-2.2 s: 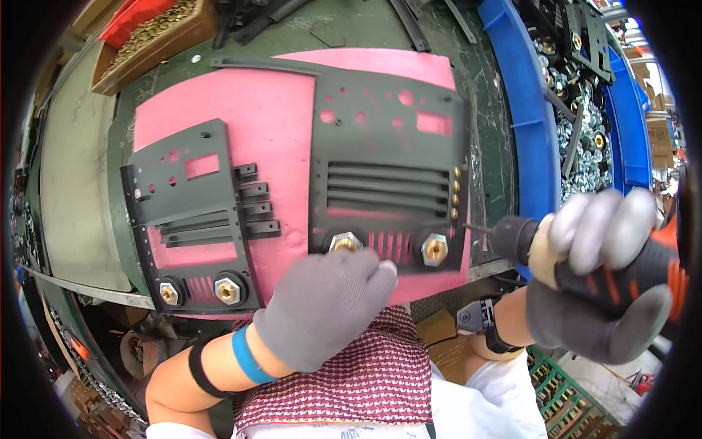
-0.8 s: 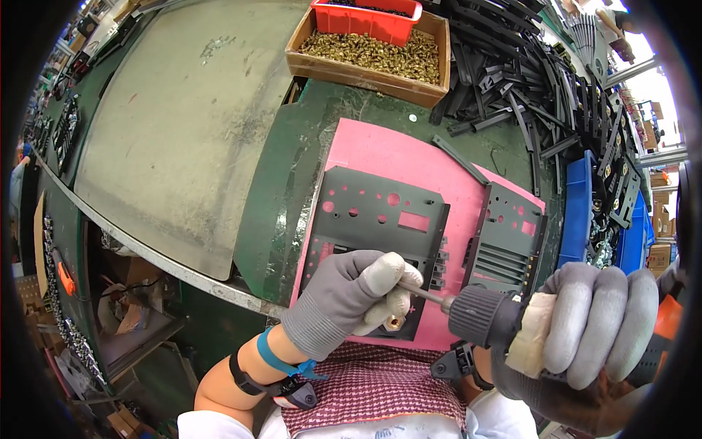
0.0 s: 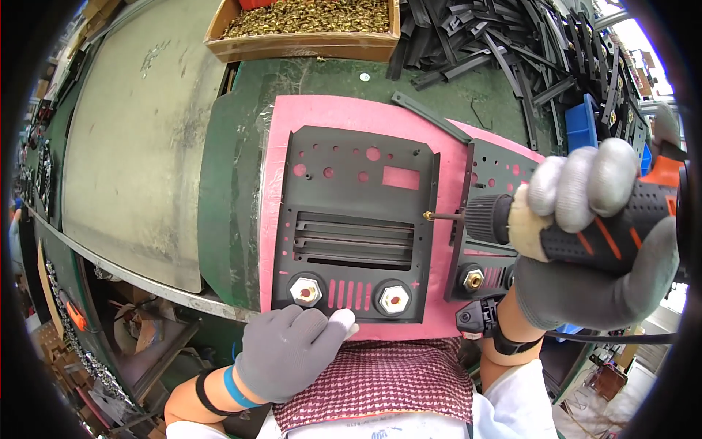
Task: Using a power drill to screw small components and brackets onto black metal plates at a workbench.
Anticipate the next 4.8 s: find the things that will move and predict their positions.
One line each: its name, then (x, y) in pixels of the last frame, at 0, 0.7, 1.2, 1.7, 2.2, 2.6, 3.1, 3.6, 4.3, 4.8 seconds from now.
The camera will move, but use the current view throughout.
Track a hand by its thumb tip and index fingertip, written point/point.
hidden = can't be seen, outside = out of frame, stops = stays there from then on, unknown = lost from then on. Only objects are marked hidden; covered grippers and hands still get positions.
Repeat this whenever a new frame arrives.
orange and black power drill: (587, 225) (563, 207) (551, 186) (581, 247) (575, 320) (573, 331) (570, 252) (556, 242) (584, 297) (571, 339)
small brass screw: (429, 216) (424, 220) (423, 221) (430, 233) stops
small brass screw: hidden hidden hidden hidden (395, 252) (405, 258) (420, 236) (428, 243) stops
left hand: (346, 335)/(334, 328) (353, 324)/(347, 304) (375, 224)/(388, 177) (375, 208)/(388, 181) (389, 233)/(404, 263) (390, 240)/(417, 273) (354, 326)/(338, 298) (356, 333)/(348, 316) (336, 276)/(358, 253) (384, 236)/(396, 274)
right hand: (671, 240)/(626, 206) (646, 196)/(609, 119) (628, 178)/(569, 36) (644, 358)/(603, 278) unknown

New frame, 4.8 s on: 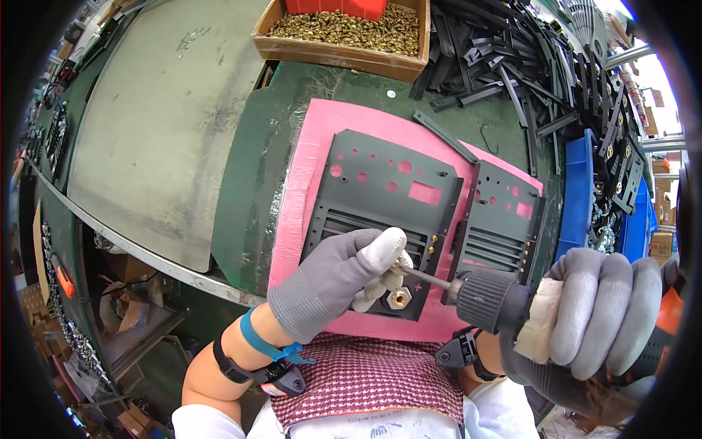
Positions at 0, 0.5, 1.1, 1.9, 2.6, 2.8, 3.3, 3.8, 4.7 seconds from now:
orange and black power drill: (559, 324) (553, 346) (548, 277) (545, 298) (561, 332) (558, 325) (557, 337) (546, 342) (538, 310)
small brass screw: (397, 266) (404, 288) (428, 258) (424, 263) stops
small brass screw: hidden hidden hidden hidden hidden hidden (394, 277) (396, 282) (418, 274)
left hand: (400, 230)/(403, 270) (398, 252)/(413, 291) (360, 332)/(354, 307) (368, 326)/(359, 302) (399, 240)/(409, 261) (390, 236)/(413, 262) (392, 244)/(420, 280) (390, 247)/(416, 291) (361, 334)/(358, 316)
right hand: (623, 354)/(609, 344) (604, 382)/(598, 385) (604, 293)/(567, 257) (589, 328)/(562, 275) (629, 386)/(619, 340) (625, 390)/(615, 345) (617, 400)/(606, 355) (618, 399)/(602, 354) (578, 366)/(555, 299)

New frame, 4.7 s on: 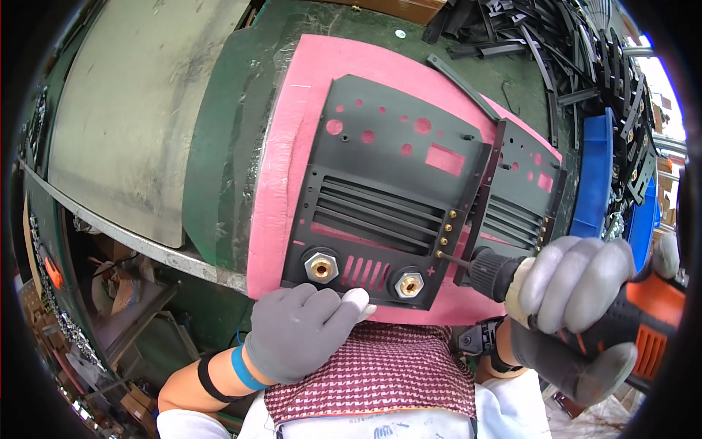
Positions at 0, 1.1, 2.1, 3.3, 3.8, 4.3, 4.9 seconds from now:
orange and black power drill: (587, 313) (606, 287) (605, 221) (622, 303) (640, 280) (654, 257) (658, 120)
black vented metal plate: (386, 195) (410, 189) (436, 84) (406, 189) (415, 185) (427, 186) (427, 186)
long black metal strip: hidden hidden hidden (385, 220) (382, 219) (316, 204) (304, 33)
small brass screw: (440, 255) (454, 244) hidden (504, 254) (554, 246) (610, 234) (606, 127)
left hand: (359, 317)/(356, 297) (409, 234)/(400, 226) unknown
right hand: (620, 384)/(608, 302) (626, 361)/(656, 213) (507, 250)/(543, 219) unknown

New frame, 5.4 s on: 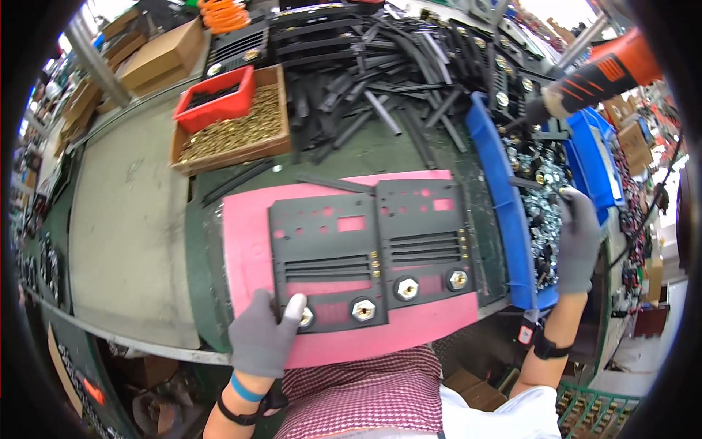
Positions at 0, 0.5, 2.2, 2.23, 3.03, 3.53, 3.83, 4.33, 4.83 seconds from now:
orange and black power drill: (592, 82) (592, 82) (571, 194) (567, 190) (515, 289) (507, 289) (505, 279) (511, 298) (476, 300)
black vented metal plate: (327, 261) (194, 288) (308, 283) (307, 283) (310, 285) (311, 284) (313, 283) (312, 285) (303, 283)
narrow black metal bracket: (562, 200) (356, 298) hidden hidden hidden hidden hidden hidden hidden
small brass screw: (374, 255) (222, 264) (348, 272) stops
small brass screw: (375, 264) (227, 274) (350, 282) stops
small brass screw: (376, 274) (233, 285) (354, 291) stops
small brass screw: (422, 138) (422, 138) (323, 262) (320, 261) (296, 298) (278, 292) (277, 291) (300, 304) hidden
left hand: (294, 299)/(274, 304) (164, 332)/(172, 341) (270, 321)/(258, 343) (270, 322)/(258, 343) (274, 331)/(266, 352) (274, 331)/(266, 352) (275, 333)/(268, 352) (270, 328)/(265, 344) (253, 290)/(278, 284)
right hand: (563, 208)/(563, 197) (360, 338)/(350, 328) (545, 271)/(503, 243) (539, 281)/(499, 249) (477, 339)/(469, 302) (441, 337)/(444, 296) (427, 332)/(431, 299) (445, 348)/(445, 338) (425, 366)/(428, 352)

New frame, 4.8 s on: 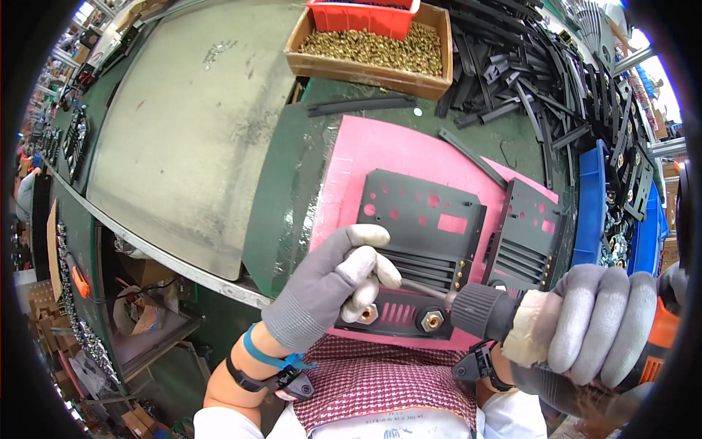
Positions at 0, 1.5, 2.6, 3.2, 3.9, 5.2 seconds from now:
orange and black power drill: (565, 333) (552, 371) (464, 302) (396, 314) (488, 317) (525, 292)
black vented metal plate: (417, 252) (417, 252) (431, 249) (430, 240) (420, 250) (429, 249)
small brass screw: hidden (391, 276) (379, 275) hidden hidden (376, 273)
left hand: (363, 242)/(385, 242) (358, 258)/(397, 291) (381, 290)/(373, 260) (383, 292)/(376, 269) (348, 240)/(373, 249) (378, 286)/(374, 246)

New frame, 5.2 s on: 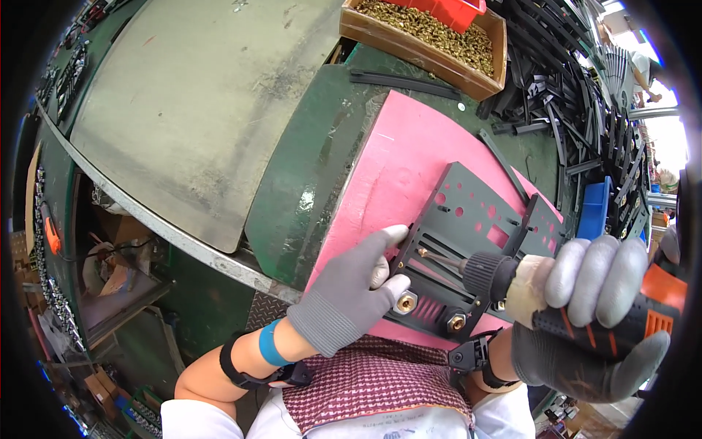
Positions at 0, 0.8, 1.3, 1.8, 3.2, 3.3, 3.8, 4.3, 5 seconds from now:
orange and black power drill: (576, 302) (540, 291) (574, 308) (571, 319) (570, 322) (571, 306) (558, 264) (560, 267) (583, 304)
small brass screw: (422, 252) hidden hidden hidden hidden (407, 254) stops
small brass screw: hidden hidden hidden (395, 255) (402, 259) (414, 241) hidden hidden hidden
left hand: (398, 278)/(395, 235) (405, 279)/(400, 240) (391, 231)/(403, 229) (395, 220)/(405, 255) (395, 218)/(414, 253) (396, 224)/(399, 244) (407, 270)/(405, 228) (386, 245)/(399, 229) (391, 209)/(407, 227)
right hand: (654, 346)/(608, 319) (585, 345)/(593, 157) unknown

